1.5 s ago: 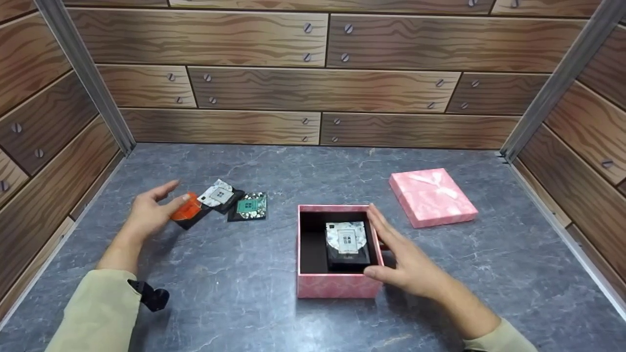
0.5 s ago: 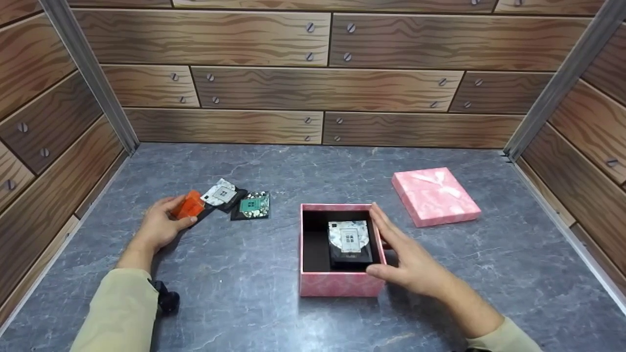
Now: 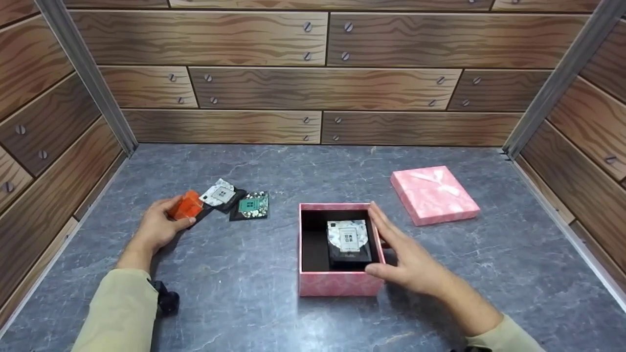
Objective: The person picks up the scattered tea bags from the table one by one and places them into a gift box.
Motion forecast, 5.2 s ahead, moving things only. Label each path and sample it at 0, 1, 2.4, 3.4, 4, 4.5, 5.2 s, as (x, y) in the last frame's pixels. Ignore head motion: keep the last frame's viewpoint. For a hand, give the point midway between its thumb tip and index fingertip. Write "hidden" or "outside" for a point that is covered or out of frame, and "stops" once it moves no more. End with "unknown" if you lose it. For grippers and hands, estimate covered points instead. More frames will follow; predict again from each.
orange and black tea bag: (191, 207) (176, 203) (290, 174) (342, 226) (347, 233) (349, 238) (352, 238)
left hand: (201, 210) (183, 203) (293, 181) (346, 226) (356, 236) (352, 245) (348, 247)

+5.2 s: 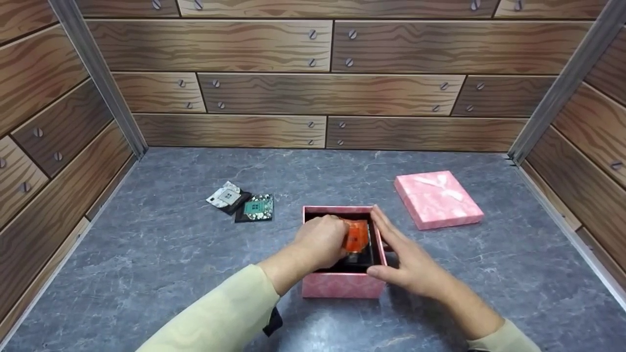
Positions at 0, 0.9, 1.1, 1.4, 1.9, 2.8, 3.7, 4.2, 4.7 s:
white and black tea bag: (229, 198) (229, 198) (229, 198) (229, 198) (229, 198) (230, 193) (219, 194) (211, 191) (230, 180)
left hand: (350, 250) (353, 243) (353, 229) (315, 197) (246, 185) (233, 200) (229, 202) (219, 196) (235, 184)

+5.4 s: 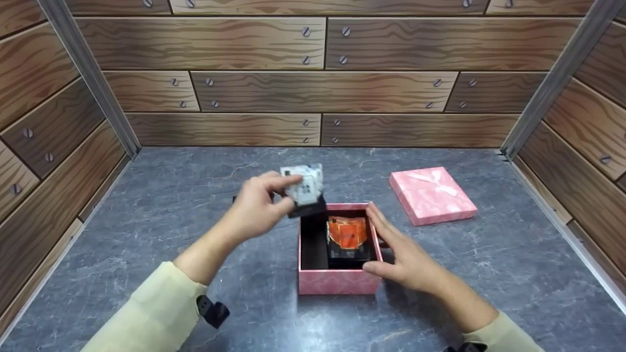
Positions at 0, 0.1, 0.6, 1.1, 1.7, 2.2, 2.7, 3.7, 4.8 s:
white and black tea bag: (305, 190) (312, 197) (334, 227) (352, 235) stops
left hand: (306, 194) (314, 201) (339, 228) (357, 235) (351, 243) (350, 245) (348, 240) (341, 209) (257, 201)

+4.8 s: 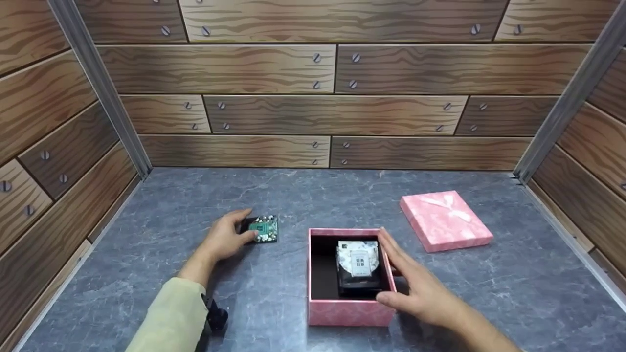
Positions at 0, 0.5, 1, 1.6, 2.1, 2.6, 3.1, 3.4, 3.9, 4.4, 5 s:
green and black tea bag: (259, 229) (260, 230) (253, 241) (260, 235) (284, 226) (331, 241) (362, 256) stops
left hand: (265, 224) (267, 226) (263, 236) (269, 236) (291, 228) (337, 243) (368, 258) (372, 260) (367, 265) (363, 267) (361, 266)

